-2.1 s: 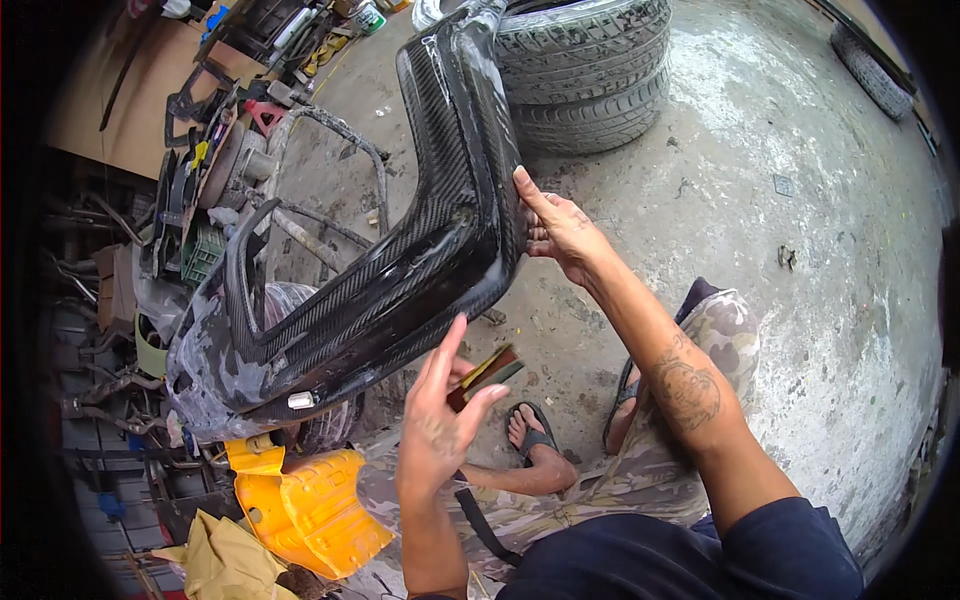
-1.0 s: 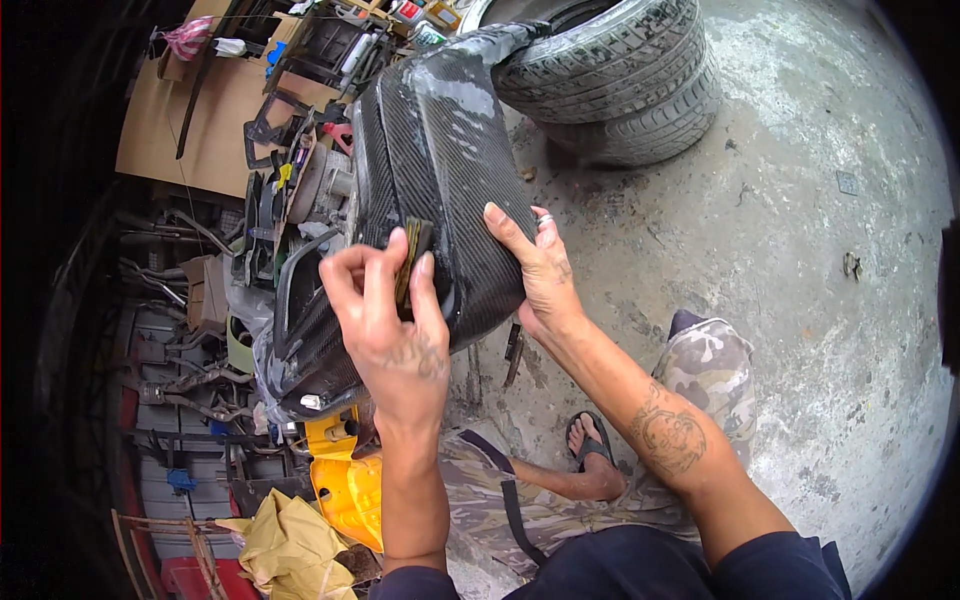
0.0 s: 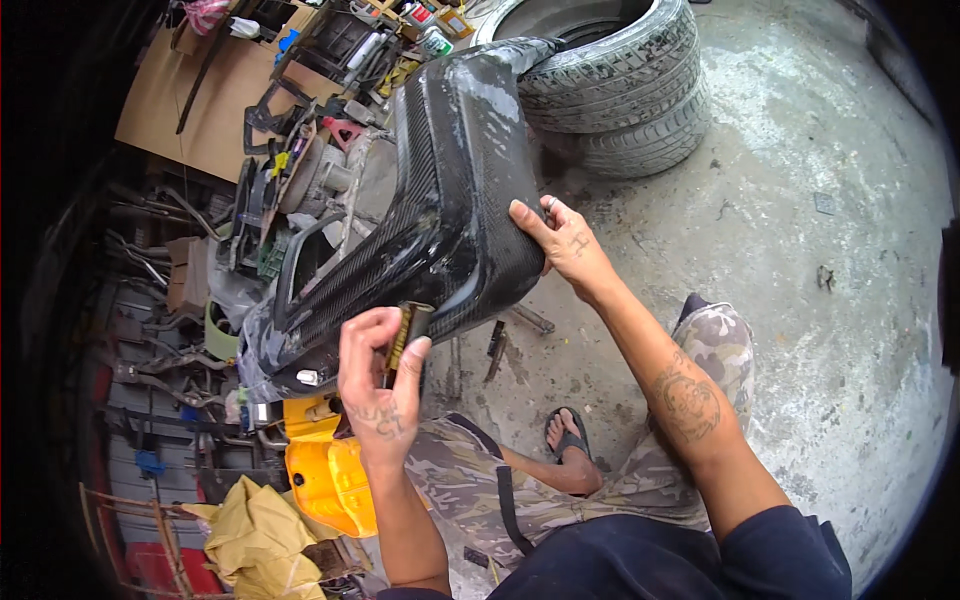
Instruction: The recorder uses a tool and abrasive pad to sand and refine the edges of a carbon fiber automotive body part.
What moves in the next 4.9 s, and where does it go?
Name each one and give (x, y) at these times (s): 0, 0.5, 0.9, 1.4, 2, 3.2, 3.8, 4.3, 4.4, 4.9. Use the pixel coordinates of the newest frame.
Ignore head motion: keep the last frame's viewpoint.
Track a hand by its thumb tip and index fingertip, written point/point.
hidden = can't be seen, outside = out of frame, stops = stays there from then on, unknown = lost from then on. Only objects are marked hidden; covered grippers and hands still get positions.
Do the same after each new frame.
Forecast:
black carbon fiber bumper: (420, 240) (442, 258) (446, 265) (473, 238) (458, 296) (460, 231) (452, 234) (467, 248) (465, 249) (446, 202)
folded abrasive pad: (406, 337) (512, 339) (496, 358) hidden hidden (490, 252) (482, 244) (500, 293) (505, 283) (471, 204)
left hand: (423, 337)/(402, 319) (513, 349)/(507, 330) (484, 369)/(485, 350) (471, 395)/(482, 372) (482, 419)/(486, 398) (494, 267)/(480, 243) (483, 267)/(469, 251) (519, 298)/(497, 270) (512, 306)/(489, 277) (481, 238)/(469, 216)
right hand: (513, 198)/(525, 211) (604, 195)/(641, 159) (743, 464)/(752, 457) (715, 476)/(719, 478) (773, 399)/(775, 397) (521, 182)/(512, 192) (525, 165)/(513, 187) (535, 139)/(513, 175) (531, 143)/(511, 178) (518, 150)/(512, 189)

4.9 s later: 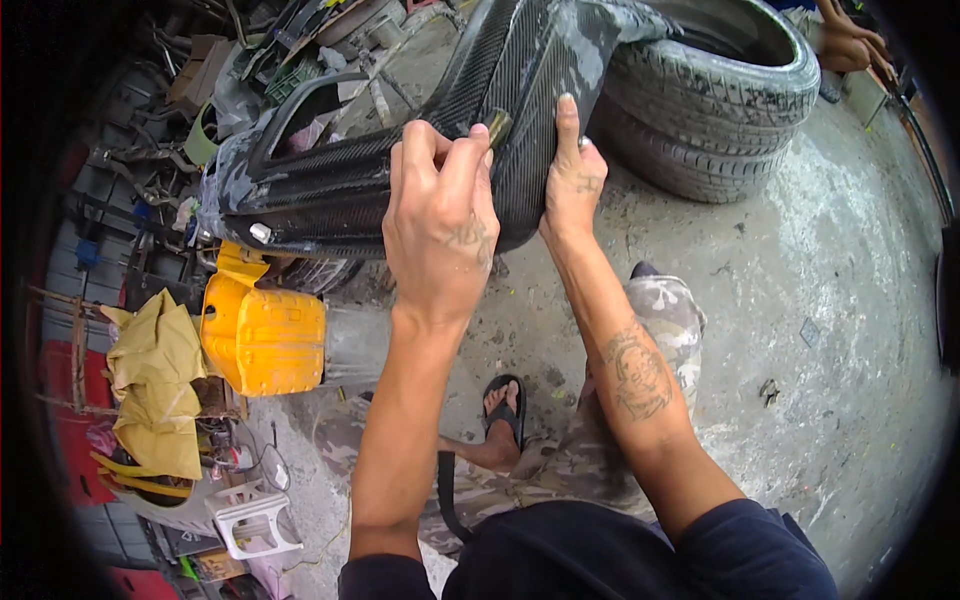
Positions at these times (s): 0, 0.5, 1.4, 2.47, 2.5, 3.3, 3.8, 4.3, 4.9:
black carbon fiber bumper: (473, 112) (470, 122) (469, 135) (487, 143) (488, 145) (481, 123) (484, 131) (467, 124) (459, 133)
folded abrasive pad: (494, 130) (502, 140) (494, 164) (498, 87) (498, 76) (494, 153) (493, 82) (485, 156) (432, 97)
left hand: (484, 169)/(485, 142) (492, 176)/(489, 161) (481, 171)/(477, 155) (490, 117)/(478, 107) (491, 105)/(480, 95) (483, 148)/(474, 139) (488, 111)/(478, 101) (479, 148)/(471, 137) (446, 117)/(433, 98)
right hand: (574, 104)/(546, 135) (569, 106)/(549, 144) (572, 104)/(549, 137) (553, 103)/(547, 160) (547, 104)/(545, 161) (557, 106)/(548, 158) (544, 103)/(535, 150) (550, 107)/(546, 161) (557, 104)/(549, 158)

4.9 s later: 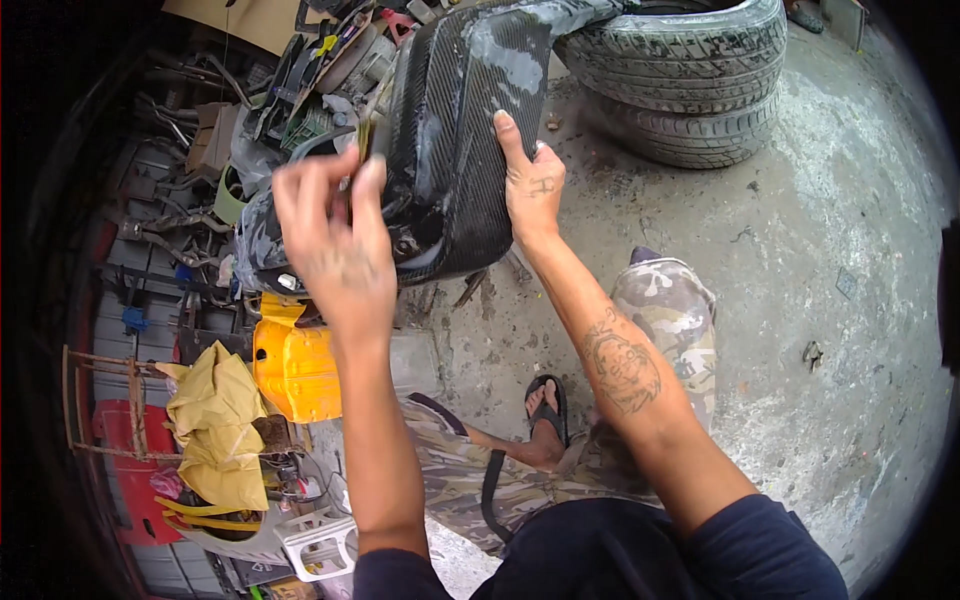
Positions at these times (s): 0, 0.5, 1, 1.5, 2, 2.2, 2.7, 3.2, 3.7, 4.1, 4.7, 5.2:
black carbon fiber bumper: (420, 165) (436, 171) (425, 146) (432, 162) (416, 153) (357, 215) (433, 184) (430, 151) (424, 179) (437, 177) (434, 185) (423, 175)
folded abrasive pad: (365, 150) (421, 146) (424, 172) (416, 108) (426, 177) (431, 105) (414, 135) (428, 174) (405, 106) (424, 154) (418, 138) (409, 88)
left hand: (380, 163)/(366, 150) (419, 154)/(408, 149) (414, 171)/(401, 169) (406, 147)/(398, 141) (417, 173)/(409, 167) (433, 131)/(421, 124) (414, 143)/(401, 136) (422, 166)/(411, 165) (404, 140)/(395, 134) (415, 163)/(404, 160) (417, 156)/(407, 154) (405, 125)/(394, 115)
right hand: (496, 114)/(513, 164) (491, 114)/(503, 162) (488, 118)/(505, 169) (481, 123)/(504, 175) (498, 110)/(510, 159) (505, 106)/(511, 160) (487, 112)/(501, 159) (494, 112)/(510, 161) (485, 116)/(503, 167) (488, 114)/(507, 167) (490, 117)/(505, 159) (476, 115)/(503, 168)

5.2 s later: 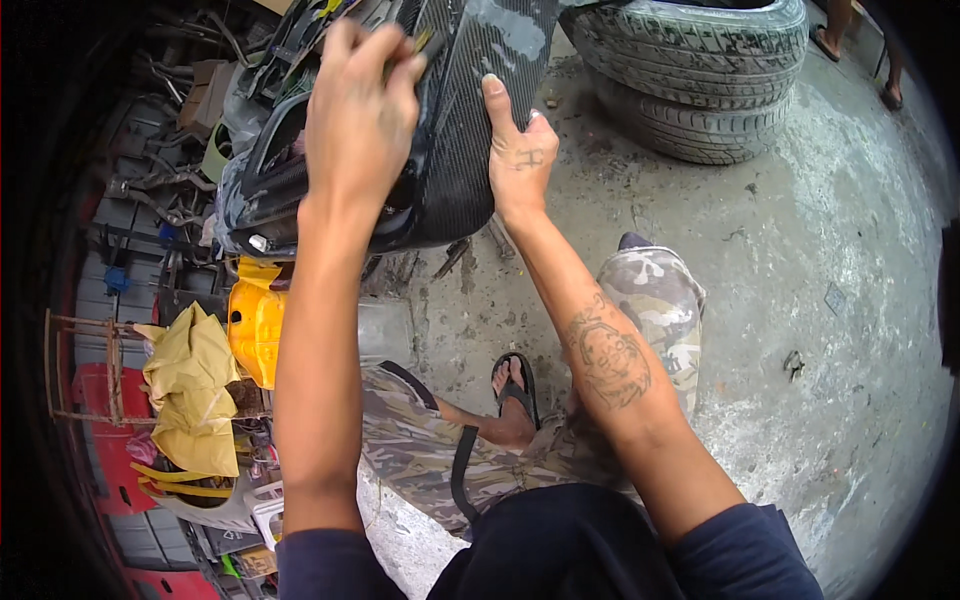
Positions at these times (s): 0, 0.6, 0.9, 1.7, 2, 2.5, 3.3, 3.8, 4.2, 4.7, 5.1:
black carbon fiber bumper: (427, 135) (435, 134) (408, 161) (438, 155) (425, 163) (412, 153) (418, 140) (411, 144) (411, 136) (416, 109) (409, 145)
folded abrasive pad: (422, 43) (426, 32) (218, 188) (249, 306) (255, 320) (297, 273) (410, 183) (370, 124) (412, 164) (422, 136) (357, 177)
left hand: (413, 80)/(403, 70) (417, 47)/(405, 32) (225, 191)/(221, 186) (300, 319)/(304, 318) (261, 311)/(260, 309) (308, 287)/(300, 275) (396, 190)/(395, 177) (371, 148)/(362, 139) (398, 185)/(396, 171) (405, 170)/(403, 154) (366, 192)/(358, 182)
right hand: (489, 79)/(512, 137) (487, 74)/(496, 118) (506, 83)/(513, 133) (546, 80)/(522, 111) (538, 78)/(511, 109) (521, 81)/(508, 122) (505, 79)/(513, 137) (513, 77)/(511, 128) (510, 75)/(511, 129) (508, 75)/(504, 127) (512, 71)/(503, 122)

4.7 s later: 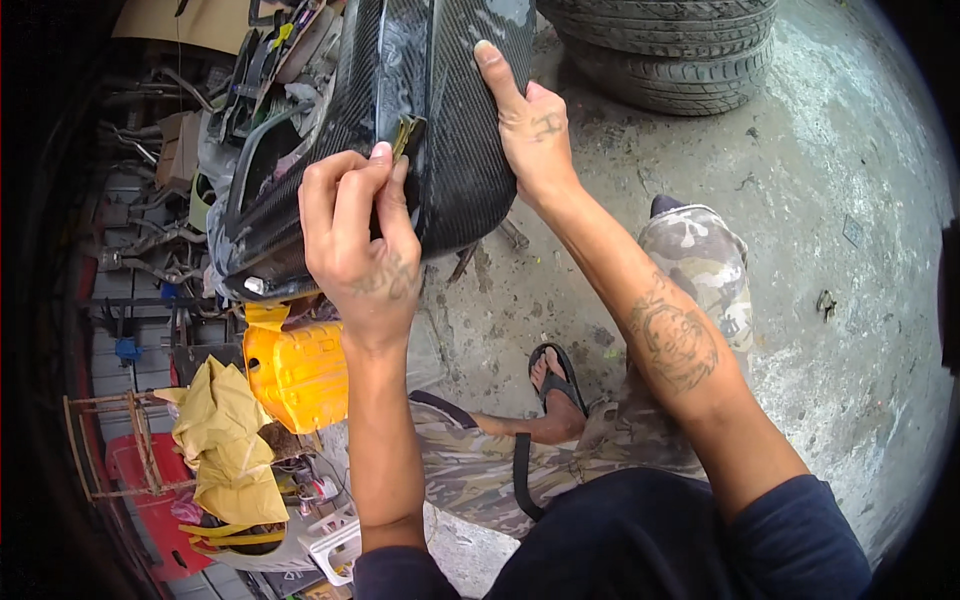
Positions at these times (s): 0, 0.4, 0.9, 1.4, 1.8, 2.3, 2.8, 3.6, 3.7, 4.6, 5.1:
black carbon fiber bumper: (390, 112) (391, 154) (421, 146) (389, 130) (393, 130) (417, 114) (383, 148) (401, 117) (390, 133) (385, 121) (380, 108)
folded abrasive pad: (405, 139) (341, 201) (398, 134) (384, 167) (390, 159) (398, 133) (352, 234) (383, 132) (378, 187) (379, 156) (367, 140)
left hand: (394, 181)/(388, 164) (355, 216)/(343, 207) (385, 173)/(377, 161) (384, 185)/(377, 171) (381, 190)/(378, 181) (381, 171)/(380, 162) (351, 247)/(343, 245) (372, 171)/(370, 166) (365, 190)/(363, 186) (375, 182)/(365, 181) (356, 179)/(350, 179)

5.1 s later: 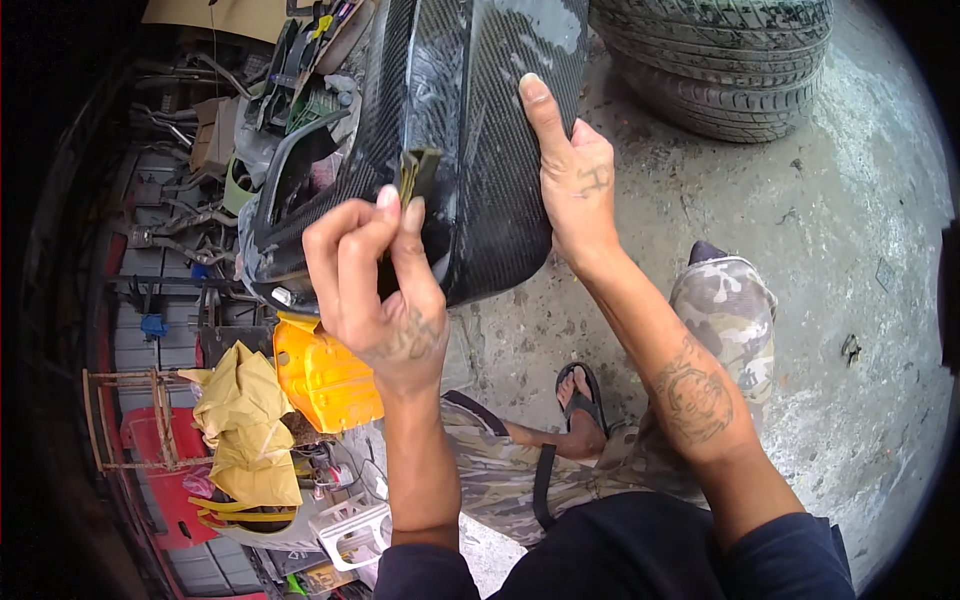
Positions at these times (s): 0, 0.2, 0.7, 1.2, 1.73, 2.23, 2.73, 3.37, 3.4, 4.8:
black carbon fiber bumper: (427, 135) (424, 144) (422, 158) (449, 142) (447, 151) (429, 161) (428, 159) (432, 170) (436, 167) (445, 176)
folded abrasive pad: (415, 177) (413, 189) (415, 207) (430, 171) (429, 169) (410, 212) (413, 229) (423, 217) (429, 235) (422, 92)
left hand: (403, 217)/(397, 220) (409, 216)/(402, 215) (409, 224)/(399, 220) (415, 219)/(409, 214) (411, 207)/(405, 189) (400, 231)/(397, 230) (402, 239)/(399, 238) (412, 212)/(408, 208) (413, 233)/(409, 231) (403, 140)/(391, 132)
right hand: (530, 91)/(548, 161) (536, 88)/(551, 157) (528, 87)/(549, 156) (542, 87)/(552, 155) (527, 78)/(548, 154) (515, 86)/(539, 159) (517, 90)/(532, 157) (530, 85)/(546, 155) (530, 86)/(546, 155) (525, 66)/(537, 130)

